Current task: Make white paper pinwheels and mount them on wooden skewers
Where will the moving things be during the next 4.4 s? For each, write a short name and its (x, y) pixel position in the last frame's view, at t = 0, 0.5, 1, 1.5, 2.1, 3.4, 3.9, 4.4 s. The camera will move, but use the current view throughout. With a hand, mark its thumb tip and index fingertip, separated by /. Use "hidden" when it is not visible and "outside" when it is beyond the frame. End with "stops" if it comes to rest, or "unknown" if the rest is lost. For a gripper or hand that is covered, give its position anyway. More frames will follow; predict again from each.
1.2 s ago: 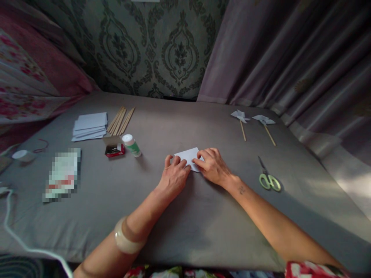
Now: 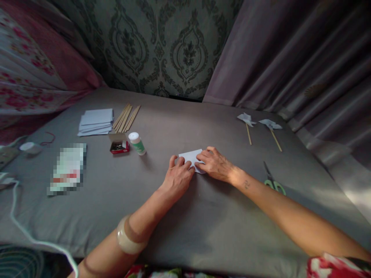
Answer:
folded white paper pinwheel: (192, 160) (191, 161) (192, 161) (198, 161) stops
left hand: (190, 171)/(191, 173) (190, 171)/(190, 175) (191, 172)/(190, 177) (196, 174)/(194, 177) (203, 172)/(206, 171) (189, 167)/(193, 169) (196, 170)/(195, 171) (195, 171)/(197, 170)
right hand: (198, 166)/(198, 166) (199, 163)/(198, 167) (201, 162)/(198, 168) (211, 154)/(211, 156) (218, 163)/(214, 160) (202, 177)/(201, 177) (201, 177)/(201, 179) (202, 171)/(201, 174)

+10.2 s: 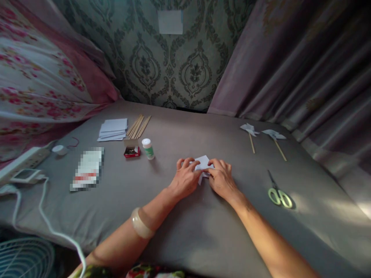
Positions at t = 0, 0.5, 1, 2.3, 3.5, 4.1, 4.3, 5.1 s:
left hand: (199, 174)/(202, 175) (196, 170)/(200, 170) (196, 169)/(199, 168) (197, 171)/(195, 170) (192, 163)/(194, 163) (202, 178)/(201, 179) stops
right hand: (210, 173)/(201, 172) (208, 170)/(203, 172) (206, 168)/(203, 173) (226, 168)/(221, 163) (209, 179)/(207, 179) (208, 177)/(206, 179) (208, 177)/(206, 180) (205, 176)/(204, 179)

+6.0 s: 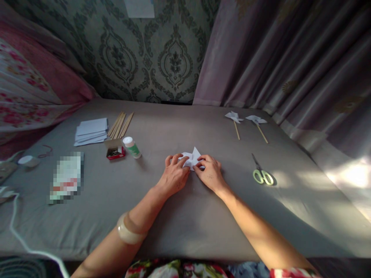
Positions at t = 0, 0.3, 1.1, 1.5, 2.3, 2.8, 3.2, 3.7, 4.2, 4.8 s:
right hand: (195, 166)/(195, 170) (195, 166)/(195, 169) (195, 164)/(195, 168) (195, 164)/(195, 168) (195, 164)/(196, 168) (195, 164)/(196, 167) (194, 164)/(196, 167) (194, 163)/(196, 167) (194, 163)/(195, 166) (200, 160)/(198, 162)

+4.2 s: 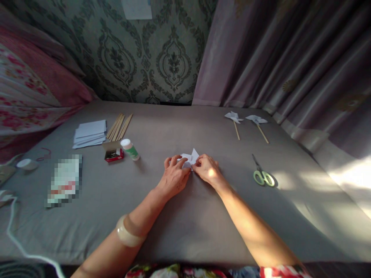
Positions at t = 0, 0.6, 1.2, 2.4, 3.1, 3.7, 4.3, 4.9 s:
left hand: (189, 172)/(191, 171) (189, 172)/(190, 174) (190, 174)/(190, 175) (188, 169)/(188, 172) (183, 163)/(183, 165) (185, 168)/(182, 166) (179, 159)/(181, 158) (180, 154)/(182, 153)
right hand: (193, 165)/(195, 168) (199, 161)/(197, 164) (199, 167)/(190, 164) (194, 164)/(190, 169) (192, 163)/(191, 169) (197, 157)/(189, 161) (207, 164)/(197, 159) (190, 176)/(189, 175)

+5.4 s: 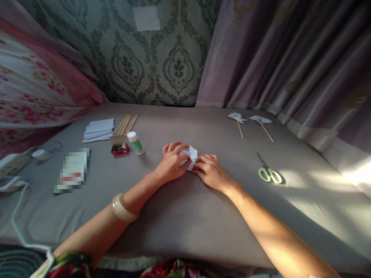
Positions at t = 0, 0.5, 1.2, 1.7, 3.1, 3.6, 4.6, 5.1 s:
left hand: (189, 161)/(190, 163) (190, 171)/(190, 170) (192, 172)/(190, 171) (193, 173)/(190, 169) (192, 173)/(192, 166) stops
right hand: (192, 171)/(193, 171) (193, 170)/(192, 171) (196, 160)/(195, 163) (194, 159)/(194, 161) (193, 160)/(194, 163) (194, 160)/(194, 163) (198, 161)/(192, 160) (194, 163)/(189, 162)

